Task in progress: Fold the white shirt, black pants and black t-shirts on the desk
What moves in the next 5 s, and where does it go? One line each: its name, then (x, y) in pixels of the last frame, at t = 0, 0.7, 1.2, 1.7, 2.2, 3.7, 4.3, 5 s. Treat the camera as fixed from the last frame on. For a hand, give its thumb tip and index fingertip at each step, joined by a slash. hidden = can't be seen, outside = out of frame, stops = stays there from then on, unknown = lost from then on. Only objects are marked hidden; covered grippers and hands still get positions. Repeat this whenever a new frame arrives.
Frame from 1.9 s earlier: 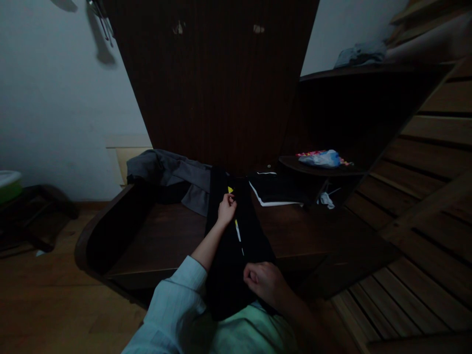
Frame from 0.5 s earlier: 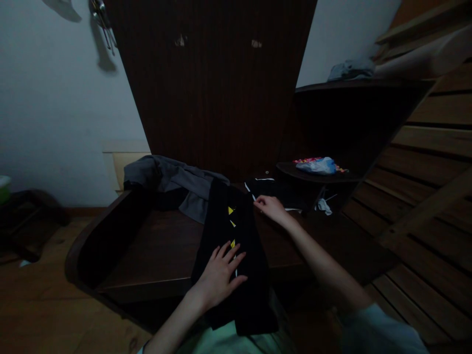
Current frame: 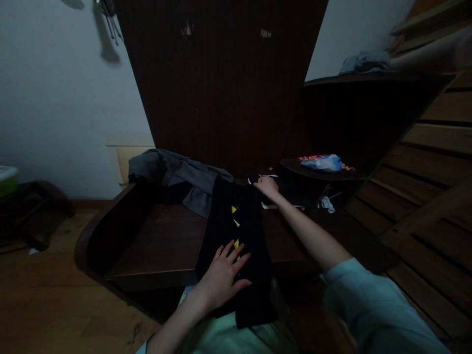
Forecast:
left hand: (250, 285)/(252, 256) (248, 217)/(244, 220) (259, 225)/(257, 222) (242, 200)/(247, 216) (260, 226)/(259, 217) (240, 224)/(245, 223) (232, 220)/(239, 218) (237, 243)/(237, 225)
right hand: (255, 185)/(255, 189) (253, 183)/(255, 190) (258, 191)/(261, 186) (266, 191)/(260, 190) (260, 192)/(257, 188) (244, 189)/(237, 185) (235, 185)/(232, 183) (222, 205)/(227, 194)

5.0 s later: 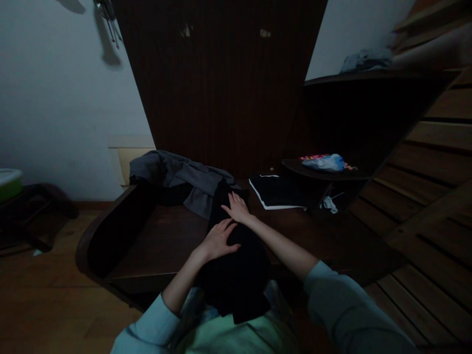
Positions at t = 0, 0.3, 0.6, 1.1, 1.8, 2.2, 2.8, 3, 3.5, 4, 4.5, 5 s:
black printed t-shirt: (237, 251) (238, 251) (238, 251) (234, 247) (235, 248) (235, 248) (231, 235) (233, 241) (234, 227) (234, 221) (236, 207) (238, 214)
left hand: (238, 244)/(238, 226) (229, 255)/(235, 246) (226, 254)/(232, 252) (215, 228)/(215, 226) (225, 235)/(217, 240) (223, 230)/(221, 232) (224, 198)/(221, 197) (225, 217)/(224, 208) (225, 204)/(226, 199) (223, 215)/(225, 210) (227, 206)/(228, 200) (228, 247)/(230, 227)
right hand: (222, 206)/(227, 195) (222, 206)/(228, 194) (222, 206)/(227, 194) (243, 204)/(246, 203) (245, 229)/(253, 229) (246, 226)/(250, 226) (242, 197)/(245, 191) (240, 217)/(241, 205) (240, 206)/(240, 198) (238, 215)/(236, 206) (238, 206)/(238, 199) (253, 224)/(247, 221)

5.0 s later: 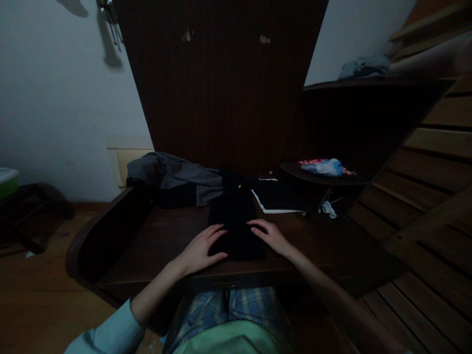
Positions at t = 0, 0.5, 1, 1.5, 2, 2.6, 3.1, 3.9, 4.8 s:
left hand: (225, 252)/(227, 232) (208, 248)/(214, 236) (207, 251)/(216, 242) (208, 251)/(214, 242) (206, 252)/(213, 241) (206, 251)/(210, 239) (208, 250)/(210, 245) (213, 249)/(212, 251) (208, 247)/(208, 251)
right hand: (250, 229)/(245, 225) (238, 255)/(234, 234) (275, 234)/(272, 230) (239, 250)/(233, 243) (241, 231)/(237, 233) (244, 227)/(236, 227) (244, 228)/(237, 227) (243, 224)/(236, 222) (243, 224)/(236, 221)

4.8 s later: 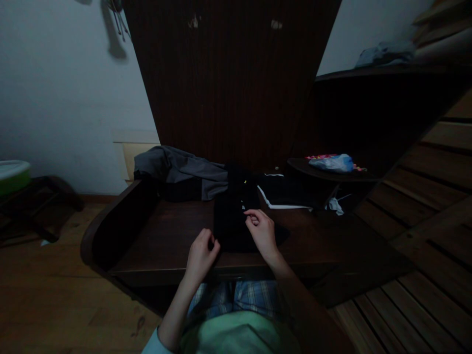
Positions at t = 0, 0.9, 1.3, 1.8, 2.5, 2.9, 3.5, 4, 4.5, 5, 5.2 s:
left hand: (215, 240)/(215, 244) (212, 250)/(230, 244) (210, 242)/(218, 239) (215, 242)/(226, 236) (215, 243)/(222, 240) (214, 242)/(220, 241) (217, 243)/(225, 240) (218, 242)/(225, 239) (216, 240)/(221, 239) (216, 242)/(220, 242) (215, 242)/(219, 243)
right hand: (249, 218)/(243, 215) (242, 228)/(240, 228) (237, 234)/(236, 238) (235, 239)/(234, 241) (236, 238)/(237, 230) (237, 234)/(238, 230) (236, 236)/(240, 230) (234, 235)/(242, 230) (233, 237)/(237, 228) (233, 238)/(238, 232) (232, 238)/(236, 238)

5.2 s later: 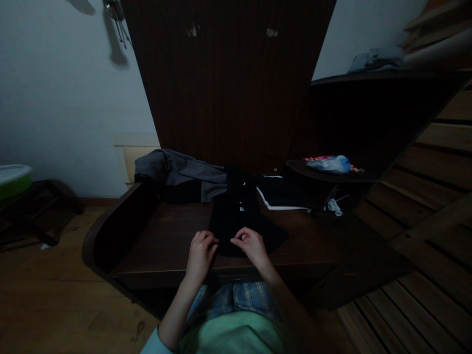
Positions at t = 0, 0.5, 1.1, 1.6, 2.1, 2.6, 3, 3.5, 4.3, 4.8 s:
left hand: (215, 244)/(218, 244) (212, 236)/(216, 234) (210, 233)/(213, 231) (210, 233)/(213, 231) (208, 233)/(211, 231) (210, 225)/(213, 222) (207, 220)/(209, 218) (204, 220)/(206, 218) (201, 223)/(204, 221) (207, 226)/(209, 224)
right hand: (231, 239)/(236, 240) (241, 235)/(240, 234) (236, 247)/(233, 249) (237, 247)/(235, 250) (243, 240)/(242, 244) (225, 258)/(222, 247) (236, 252)/(231, 253) (249, 250)/(243, 249) (258, 252)/(250, 252) (236, 236)/(235, 231)

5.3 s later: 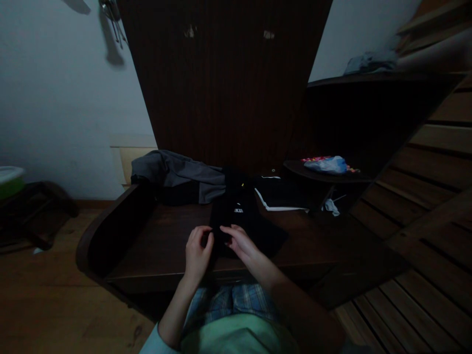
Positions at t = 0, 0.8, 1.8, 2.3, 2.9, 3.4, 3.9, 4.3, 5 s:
left hand: (211, 234)/(213, 231) (206, 249)/(213, 244) (248, 259)/(251, 245) (267, 256)/(257, 237) (286, 253)/(274, 237) (256, 246)/(259, 243) (255, 245)/(257, 248) (256, 249)/(260, 244) (248, 258)/(253, 259)
right hand: (221, 227)/(225, 224) (237, 243)/(234, 246) (273, 228)/(274, 229) (288, 215)/(293, 215) (287, 213)/(291, 220) (289, 212)/(293, 219) (288, 212)/(292, 219) (289, 210)/(293, 219) (260, 253)/(253, 252)

